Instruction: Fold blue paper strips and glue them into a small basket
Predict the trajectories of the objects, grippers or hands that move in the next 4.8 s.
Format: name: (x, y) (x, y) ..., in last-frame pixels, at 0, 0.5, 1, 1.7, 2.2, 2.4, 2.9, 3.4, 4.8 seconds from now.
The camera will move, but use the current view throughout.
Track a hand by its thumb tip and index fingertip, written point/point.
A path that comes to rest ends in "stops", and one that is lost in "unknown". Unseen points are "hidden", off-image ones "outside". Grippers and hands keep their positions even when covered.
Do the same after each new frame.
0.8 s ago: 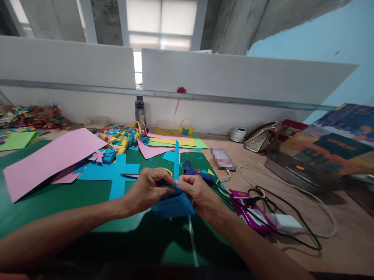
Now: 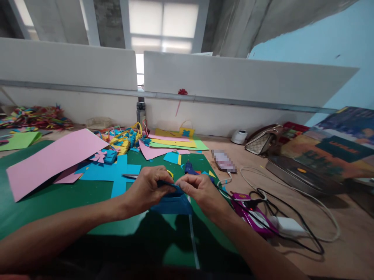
blue paper basket with strip handle: (172, 202) (173, 198) (173, 199) (172, 198) (171, 203) (170, 205) (171, 199) (170, 200) (165, 170)
left hand: (174, 185)/(174, 189) (174, 186)/(173, 189) (174, 188)/(172, 195) (174, 189)/(171, 198) (173, 191)/(168, 201) (174, 193)/(167, 201) (170, 187)/(171, 196) (165, 187)/(168, 197) (164, 160)/(156, 153)
right hand: (175, 180)/(176, 190) (177, 188)/(175, 194) (179, 186)/(177, 193) (183, 193)/(176, 199) (182, 198)/(177, 204) (181, 195)/(177, 204) (178, 190)/(174, 196) (175, 190)/(173, 197) (175, 181)/(180, 190)

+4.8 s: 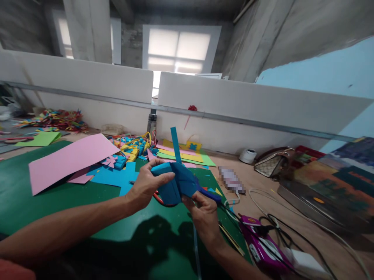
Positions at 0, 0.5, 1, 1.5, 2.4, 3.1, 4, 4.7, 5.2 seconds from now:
blue paper basket with strip handle: (174, 182) (173, 181) (169, 184) (176, 181) (170, 181) (167, 187) (167, 195) (173, 184) (171, 186)
left hand: (175, 172)/(166, 165) (172, 170)/(168, 164) (166, 161)/(169, 164) (163, 158)/(166, 157) (169, 172)/(162, 161) (159, 160)/(166, 163) (165, 184)/(172, 180) (170, 179)/(159, 163) (171, 187)/(157, 161)
right hand: (183, 194)/(186, 205) (180, 195)/(181, 199) (181, 194)/(186, 206) (188, 190)/(194, 204) (181, 193)/(177, 195) (172, 203)/(174, 213) (171, 208)/(177, 220) (181, 195)/(181, 203) (178, 198)/(180, 207)

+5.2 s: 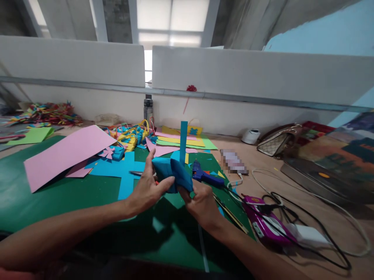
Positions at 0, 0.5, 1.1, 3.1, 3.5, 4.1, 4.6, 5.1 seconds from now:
blue paper basket with strip handle: (172, 174) (173, 176) (169, 180) (166, 179) (166, 182) stops
dark blue hot glue gun: (206, 176) (206, 176) (202, 175) (191, 181) (180, 182) (179, 184) stops
left hand: (172, 175)/(155, 149) (172, 172)/(163, 146) (169, 170)/(162, 154) (167, 174)/(160, 160) stops
right hand: (180, 186)/(183, 194) (178, 187)/(180, 193) (200, 177)/(202, 179) (195, 193)/(192, 174) (191, 196)/(186, 174) stops

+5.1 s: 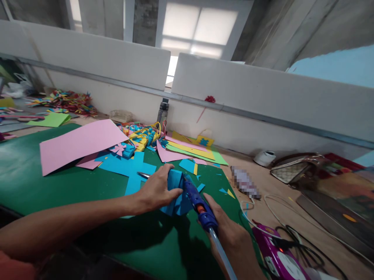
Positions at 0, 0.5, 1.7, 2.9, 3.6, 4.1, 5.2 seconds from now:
blue paper basket with strip handle: (177, 194) (177, 194) (179, 191) (172, 194) (178, 205) (186, 211) (185, 222)
dark blue hot glue gun: (199, 203) (199, 204) (245, 191) (234, 201) stops
left hand: (180, 188)/(176, 168) (180, 188)/(176, 167) (180, 186)/(174, 167) (176, 185)/(168, 167) (182, 198)/(177, 176) (188, 205)/(186, 177) (189, 214)/(189, 188)
right hand: (205, 213)/(203, 192) (206, 215)/(203, 192) (233, 196)/(245, 172) (199, 196)/(192, 189) (201, 180)/(206, 173) (206, 181)/(204, 181) (200, 195)/(199, 191)

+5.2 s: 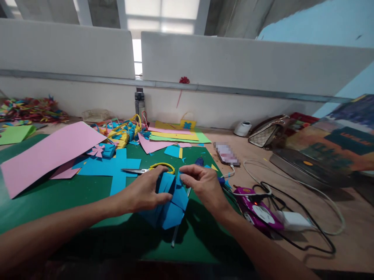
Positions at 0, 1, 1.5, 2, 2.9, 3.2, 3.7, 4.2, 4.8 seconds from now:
blue paper basket with strip handle: (168, 202) (168, 202) (166, 204) (167, 206) (167, 206) (167, 206) (168, 206) (169, 210) (167, 215)
left hand: (171, 194)/(171, 171) (171, 193)/(168, 175) (171, 196)/(170, 177) (172, 193)/(168, 180) (173, 195)/(168, 181) (172, 194)/(168, 180) (174, 194)/(169, 181) (171, 176)/(165, 190) (165, 190)/(166, 189)
right hand: (179, 175)/(179, 171) (178, 176)/(178, 167) (175, 183)/(174, 178) (178, 182)/(172, 178) (177, 184)/(171, 179) (177, 184)/(170, 180) (178, 184)/(172, 177) (177, 183)/(173, 170) (175, 188)/(169, 172)

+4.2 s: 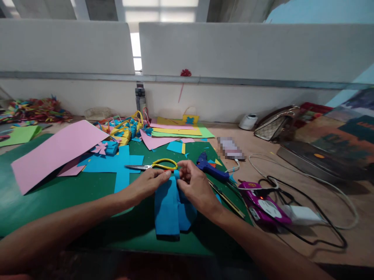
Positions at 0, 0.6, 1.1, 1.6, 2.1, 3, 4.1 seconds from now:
blue paper basket with strip handle: (173, 205) (170, 210) (169, 211) (168, 209) (169, 210) (170, 203) (173, 195)
left hand: (174, 171)/(169, 185) (168, 185)/(170, 185) (171, 188)/(168, 187) (169, 188)/(167, 188) (172, 186)/(170, 187) (173, 184)/(172, 182) (171, 175)/(176, 174)
right hand: (180, 179)/(176, 166) (178, 183)/(172, 168) (176, 182)/(171, 169) (171, 182)/(174, 189) (174, 182)/(183, 191) (175, 180)/(179, 188) (177, 177)/(175, 185)

